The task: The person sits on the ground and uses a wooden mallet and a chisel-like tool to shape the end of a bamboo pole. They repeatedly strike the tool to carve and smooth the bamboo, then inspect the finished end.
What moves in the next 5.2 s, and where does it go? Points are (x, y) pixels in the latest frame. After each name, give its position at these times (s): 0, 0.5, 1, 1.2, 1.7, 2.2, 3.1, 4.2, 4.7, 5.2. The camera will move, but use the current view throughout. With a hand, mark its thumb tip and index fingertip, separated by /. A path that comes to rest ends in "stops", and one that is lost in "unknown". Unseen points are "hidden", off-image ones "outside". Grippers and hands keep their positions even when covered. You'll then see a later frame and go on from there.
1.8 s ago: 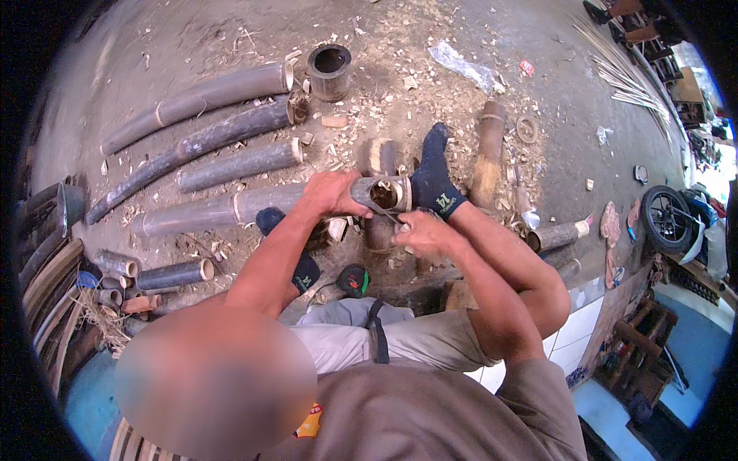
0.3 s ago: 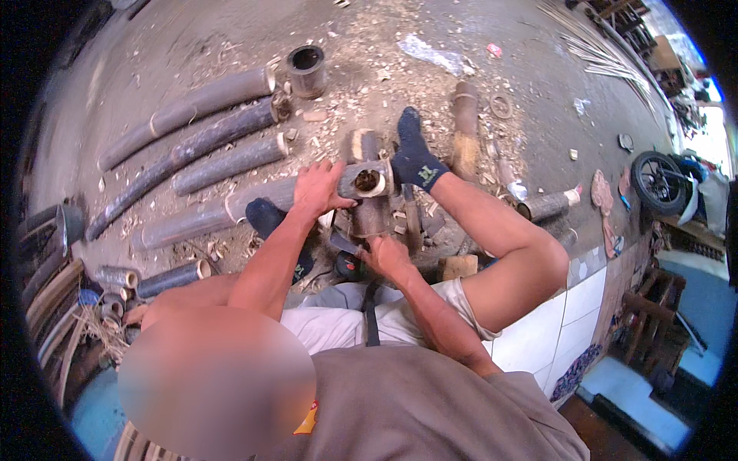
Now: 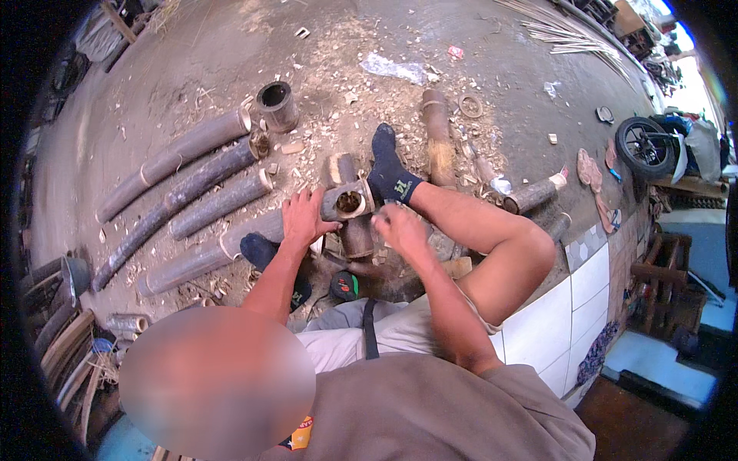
thick brown bamboo mallet: (438, 143) (438, 143) (438, 143) (438, 143) (437, 143) (444, 144) (485, 126) (315, 127) (326, 195) (388, 172)
wooden-handled chisel: (477, 161) (477, 161) (462, 134) (395, 136) (232, 82) (226, 97) (325, 159) (322, 180) (329, 180) (337, 179)
left hand: (337, 228)/(322, 190) (328, 232)/(315, 193) (346, 207)/(326, 167) (379, 161)/(383, 123) (245, 82)/(233, 83) (220, 96)/(223, 99) (346, 152)/(342, 150) (344, 178)/(339, 174) (353, 200)/(340, 184) (361, 184)/(350, 171)
right hand: (375, 219)/(385, 213) (469, 163)/(475, 157) (454, 127)/(450, 130) (409, 127)/(399, 136) (428, 156)/(449, 142) (433, 159)/(454, 147) (429, 189)/(446, 150) (351, 162)/(327, 94) (370, 224)/(346, 163) (388, 220)/(406, 149)

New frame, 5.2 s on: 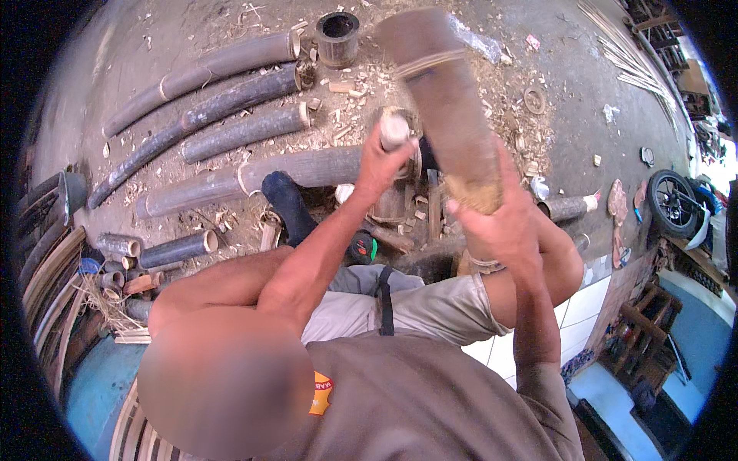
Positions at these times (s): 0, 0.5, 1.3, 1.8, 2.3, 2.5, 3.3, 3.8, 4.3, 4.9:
thick brown bamboo mallet: (461, 150) (473, 155) (464, 110) (424, 158) (446, 164) (439, 172) (478, 175) (443, 153) (464, 169) (487, 166)
wooden-handled chisel: (393, 136) (392, 128) (404, 144) (406, 154) (408, 164) (406, 158) (400, 134) (399, 141) (368, 130) (389, 145)
left hand: (415, 147)/(406, 130) (419, 128)/(409, 122) (426, 151)/(416, 134) (423, 171)/(417, 147) (435, 175)/(435, 153) (434, 170)/(436, 151) (422, 142)/(414, 132) (432, 152)/(426, 139) (398, 131)/(387, 129) (414, 156)/(407, 146)
right hand: (451, 203)/(491, 134) (470, 204)/(501, 145) (459, 163)/(487, 83) (444, 223)/(464, 152) (453, 217)/(485, 148) (448, 222)/(478, 162) (468, 223)/(505, 168) (450, 206)/(478, 147) (451, 217)/(489, 163) (452, 226)/(509, 160)

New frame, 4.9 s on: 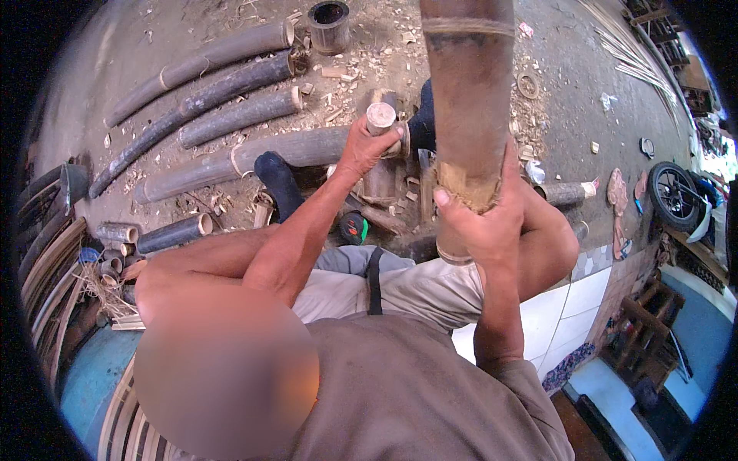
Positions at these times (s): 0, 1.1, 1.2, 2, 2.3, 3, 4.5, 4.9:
thick brown bamboo mallet: (468, 133) (401, 167) (400, 162) (412, 164) (452, 180) (450, 178) (469, 174) (504, 183)
wooden-handled chisel: (378, 124) hidden hidden hidden (364, 120) (323, 117) (399, 91) (428, 163)
left hand: (402, 134)/(396, 125) (402, 168)/(401, 149) (403, 167)/(402, 148) (392, 139)/(389, 128) (359, 131)/(360, 107) (330, 143)/(335, 117) (413, 106)/(400, 75) (446, 172)/(446, 142)
right hand: (434, 192)/(490, 126) (405, 217)/(448, 159) (403, 219)/(450, 161) (400, 217)/(442, 172) (431, 210)/(457, 180) (432, 207)/(456, 178) (447, 205)/(479, 177) (470, 226)/(510, 193)

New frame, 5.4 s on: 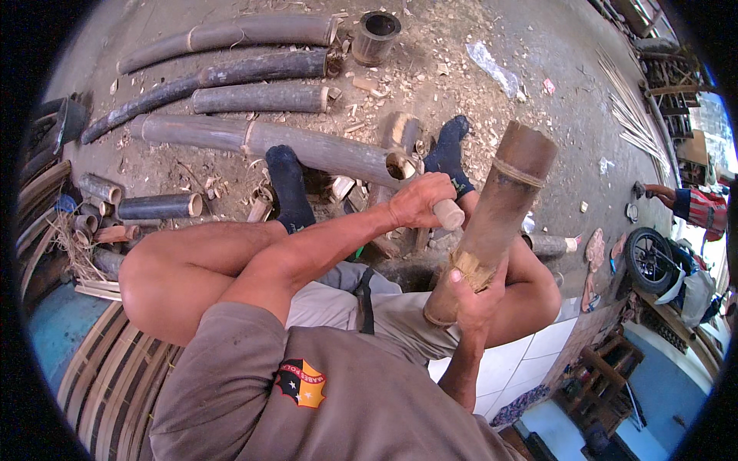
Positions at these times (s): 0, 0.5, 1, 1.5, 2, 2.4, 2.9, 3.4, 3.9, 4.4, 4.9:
thick brown bamboo mallet: (489, 228) (483, 234) (481, 211) (478, 223) (462, 227) (461, 226) (465, 225) (439, 219) (495, 199) (456, 174) (482, 200)
wooden-handled chisel: (436, 203) (428, 205) (428, 184) (422, 214) (419, 201) (421, 201) (420, 201) (415, 197) (422, 178) (419, 167) (435, 205)
left hand: (444, 219)/(450, 199) (434, 219)/(437, 201) (439, 202)/(438, 185) (426, 226)/(435, 207) (426, 216)/(431, 196) (428, 212)/(431, 194) (427, 213)/(431, 193) (429, 208)/(429, 189) (432, 190)/(430, 169) (434, 172)/(433, 156) (435, 212)/(441, 188)
right hand: (451, 271)/(498, 239) (431, 267)/(486, 239) (445, 247)/(496, 220) (447, 254)/(490, 225) (433, 263)/(473, 230) (429, 265)/(471, 230) (428, 267)/(476, 230) (416, 261)/(471, 228) (436, 241)/(490, 202) (440, 217)/(482, 175) (455, 237)/(496, 205)

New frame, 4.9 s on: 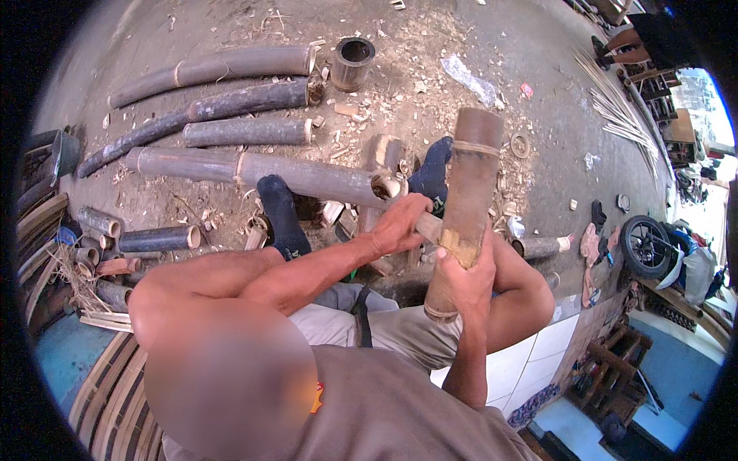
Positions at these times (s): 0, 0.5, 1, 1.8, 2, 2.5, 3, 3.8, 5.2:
thick brown bamboo mallet: (465, 213) (459, 230) (455, 230) (442, 222) (503, 223) (440, 215) (475, 215) (439, 170) (456, 202)
wooden-handled chisel: (422, 221) (422, 224) (421, 221) (414, 213) (417, 209) (407, 200) (416, 211) (402, 175) (399, 202)
left hand: (422, 228)/(426, 204) (426, 233)/(432, 209) (432, 236)/(434, 214) (427, 225)/(425, 206) (423, 219)/(421, 201) (420, 215)/(419, 192) (430, 224)/(426, 205) (421, 189)/(420, 173) (410, 211)/(409, 190)
right hand: (441, 252)/(480, 216) (438, 266)/(479, 229) (434, 269)/(474, 230) (428, 265)/(478, 230) (436, 263)/(485, 229) (427, 252)/(469, 212) (443, 261)/(495, 224) (430, 221)/(467, 169) (444, 248)/(488, 202)

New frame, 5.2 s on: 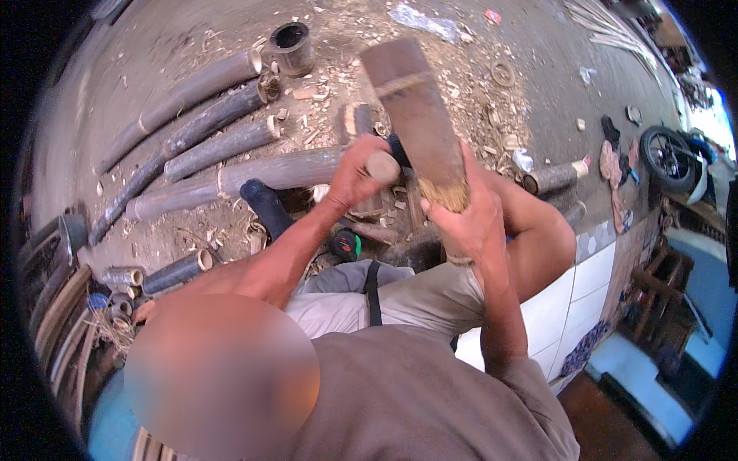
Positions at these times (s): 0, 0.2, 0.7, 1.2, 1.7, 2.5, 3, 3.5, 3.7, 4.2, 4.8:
thick brown bamboo mallet: (429, 150) (446, 170) (445, 170) (440, 156) (401, 130) (397, 103) (374, 112) (389, 99) (389, 107) (469, 89) (465, 114)
wooden-handled chisel: (378, 167) (404, 191) (395, 175) (386, 163) (363, 126) (348, 131) (344, 126) (349, 127) (345, 127) (338, 87) (307, 120)
left hand: (392, 173)/(385, 152) (407, 201)/(412, 177) (407, 186)/(401, 160) (400, 166)/(391, 148) (385, 137)/(382, 123) (370, 137)/(368, 128) (368, 131)/(362, 118) (370, 136)/(365, 127) (368, 135)/(364, 135) (346, 100)/(335, 84) (267, 152)/(259, 123)
right hand: (430, 203)/(465, 141) (437, 220)/(477, 164) (435, 223)/(474, 164) (422, 212)/(461, 155) (412, 179)/(443, 117) (406, 160)/(422, 95) (400, 160)/(403, 100) (408, 164)/(422, 99) (406, 166)/(411, 103) (478, 126)/(495, 89) (470, 142)/(492, 109)

